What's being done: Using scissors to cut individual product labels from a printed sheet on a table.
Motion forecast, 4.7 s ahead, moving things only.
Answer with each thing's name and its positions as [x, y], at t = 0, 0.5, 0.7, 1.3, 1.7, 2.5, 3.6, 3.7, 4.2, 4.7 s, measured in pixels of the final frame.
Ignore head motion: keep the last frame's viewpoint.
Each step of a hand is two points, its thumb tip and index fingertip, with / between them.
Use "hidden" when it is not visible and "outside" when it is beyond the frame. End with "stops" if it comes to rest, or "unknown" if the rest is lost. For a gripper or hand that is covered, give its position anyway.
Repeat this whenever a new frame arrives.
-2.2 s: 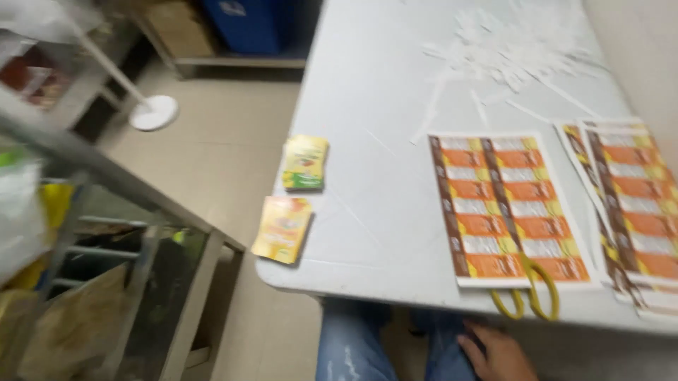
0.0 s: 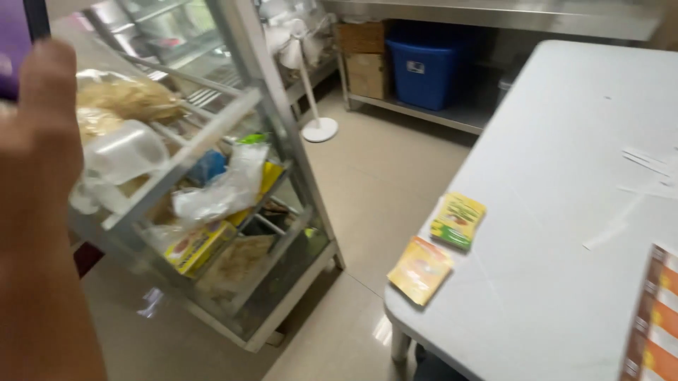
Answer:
printed orange label sheet: [659, 323] [659, 323] [659, 323] outside outside outside outside outside outside outside

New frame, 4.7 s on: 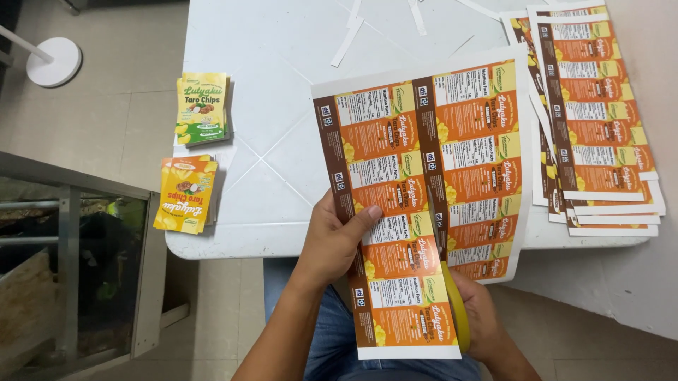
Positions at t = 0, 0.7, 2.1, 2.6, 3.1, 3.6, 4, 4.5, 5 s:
yellow-handled scissors: [448, 280] [449, 282] [461, 271] [464, 268] [463, 269] [466, 256] [465, 255] [467, 242] [464, 239]
printed orange label sheet: [418, 199] [419, 199] [438, 226] [439, 233] [437, 234] [438, 240] [435, 239] stops
left hand: [377, 208]/[373, 188] [380, 209]/[374, 189] [405, 234]/[403, 206] [409, 243]/[405, 220] [408, 242]/[405, 219] [413, 254]/[408, 229] stops
right hand: [428, 304]/[415, 277] [432, 304]/[416, 273] [453, 289]/[424, 278] [448, 292]/[430, 274] [442, 305]/[430, 270] [460, 275]/[430, 269] [444, 295]/[430, 258] [458, 258]/[430, 257] [458, 254]/[428, 254]

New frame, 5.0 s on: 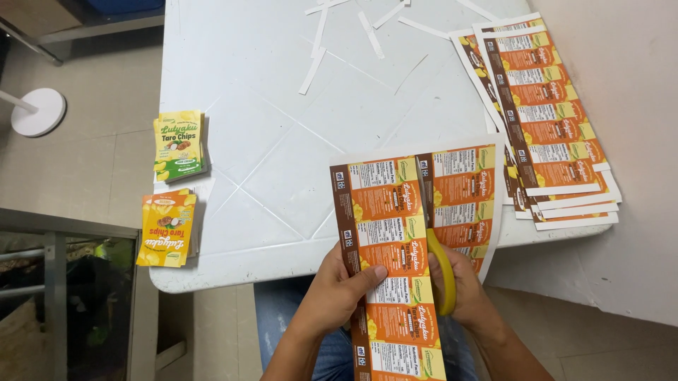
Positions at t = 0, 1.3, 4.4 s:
yellow-handled scissors: [434, 243] [519, 156] [555, 300]
printed orange label sheet: [411, 249] [385, 223] [503, 134]
left hand: [386, 268]/[382, 243] [377, 203]/[357, 182] [469, 153]/[467, 142]
right hand: [429, 259]/[404, 262] [498, 176]/[475, 183] [522, 317]/[535, 315]

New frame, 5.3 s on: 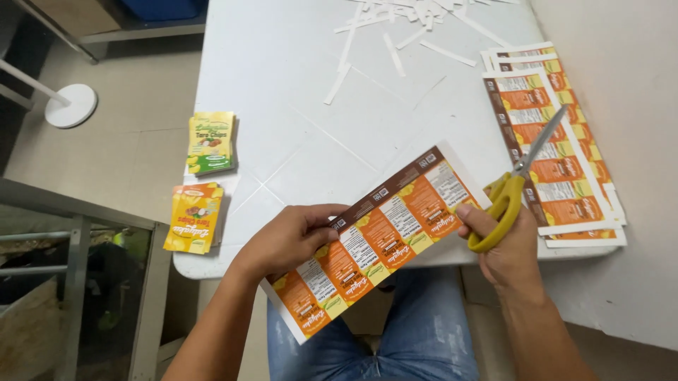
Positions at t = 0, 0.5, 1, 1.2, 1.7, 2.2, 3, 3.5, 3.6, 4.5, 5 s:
yellow-handled scissors: [515, 185] [506, 182] [442, 263] [432, 257] [433, 251] [434, 253] [435, 253] [439, 250] [439, 251] [443, 246] [444, 243]
printed orange label sheet: [376, 241] [368, 195] [292, 181] [291, 186] [293, 202] [295, 202] [303, 198] [307, 211] [308, 211] [310, 220] [309, 219]
left hand: [335, 231]/[354, 208] [369, 246]/[369, 205] [323, 197]/[323, 198] [324, 203]/[326, 210] [327, 215]/[331, 224] [328, 217]/[331, 222] [333, 217]/[334, 223] [341, 227]/[338, 220] [340, 227]/[334, 214] [345, 235]/[339, 224] [345, 236]/[336, 221]
right hand: [465, 206]/[484, 197] [452, 191]/[467, 192] [456, 289]/[425, 275] [440, 282]/[413, 280] [440, 275]/[412, 273] [437, 277]/[417, 277] [430, 273]/[420, 279] [443, 271]/[420, 276] [442, 271]/[421, 276] [442, 266]/[421, 269] [444, 263]/[420, 267]

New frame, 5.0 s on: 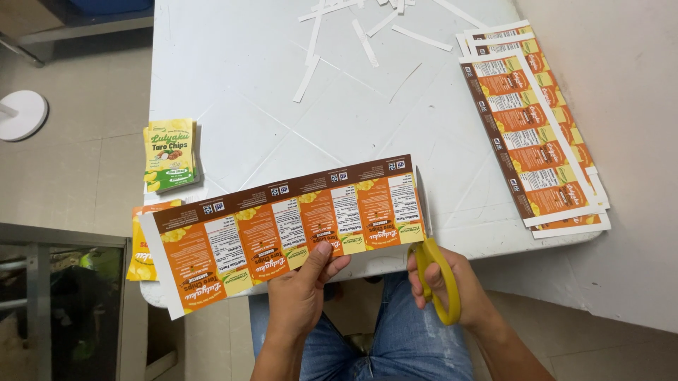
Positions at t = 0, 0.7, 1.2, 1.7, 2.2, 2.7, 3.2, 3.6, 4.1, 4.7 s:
yellow-handled scissors: [430, 246] [432, 237] [432, 193] [418, 273] [401, 273] [395, 273] [394, 271] [394, 270] [394, 267] [395, 265]
printed orange label sheet: [286, 233] [289, 235] [279, 201] [275, 191] [300, 205] [296, 206] [303, 208] stops
left hand: [326, 247]/[315, 230] [327, 250]/[319, 237] [317, 221]/[316, 221] [314, 206]/[308, 197] [338, 224]/[340, 223] [334, 225]/[331, 216] [336, 226]/[333, 214] [338, 227]/[340, 221] stops
right hand: [431, 270]/[407, 271] [432, 260]/[408, 264] [436, 209]/[418, 226] [429, 297]/[395, 288] [406, 300]/[382, 294] [399, 300]/[378, 297] [397, 299]/[376, 294] [396, 298]/[376, 293] [395, 295]/[379, 292] [387, 293]/[383, 294]

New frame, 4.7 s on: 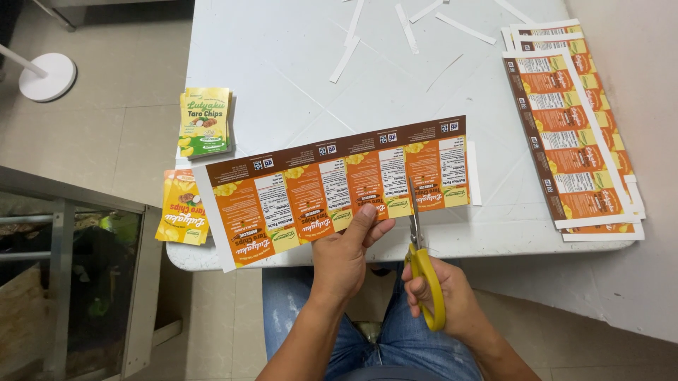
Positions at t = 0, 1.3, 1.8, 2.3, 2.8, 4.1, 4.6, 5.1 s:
yellow-handled scissors: [420, 252] [431, 247] [427, 245] [416, 224] [428, 205] [403, 261] stops
printed orange label sheet: [336, 190] [356, 214] [352, 214] [316, 215] [313, 229] [352, 185] stops
left hand: [370, 207]/[370, 202] [384, 231]/[389, 229] [381, 232]/[384, 228] [371, 227]/[372, 234] [330, 253]/[329, 240] [360, 210]/[371, 220] [360, 211]/[368, 210] [361, 212]/[370, 209]
right hand: [410, 279]/[404, 281] [431, 269]/[406, 271] [423, 265]/[406, 268] [406, 244]/[402, 256] [393, 242]/[405, 232] [410, 293]/[385, 283] [407, 290]/[388, 285] [400, 289]/[391, 286]

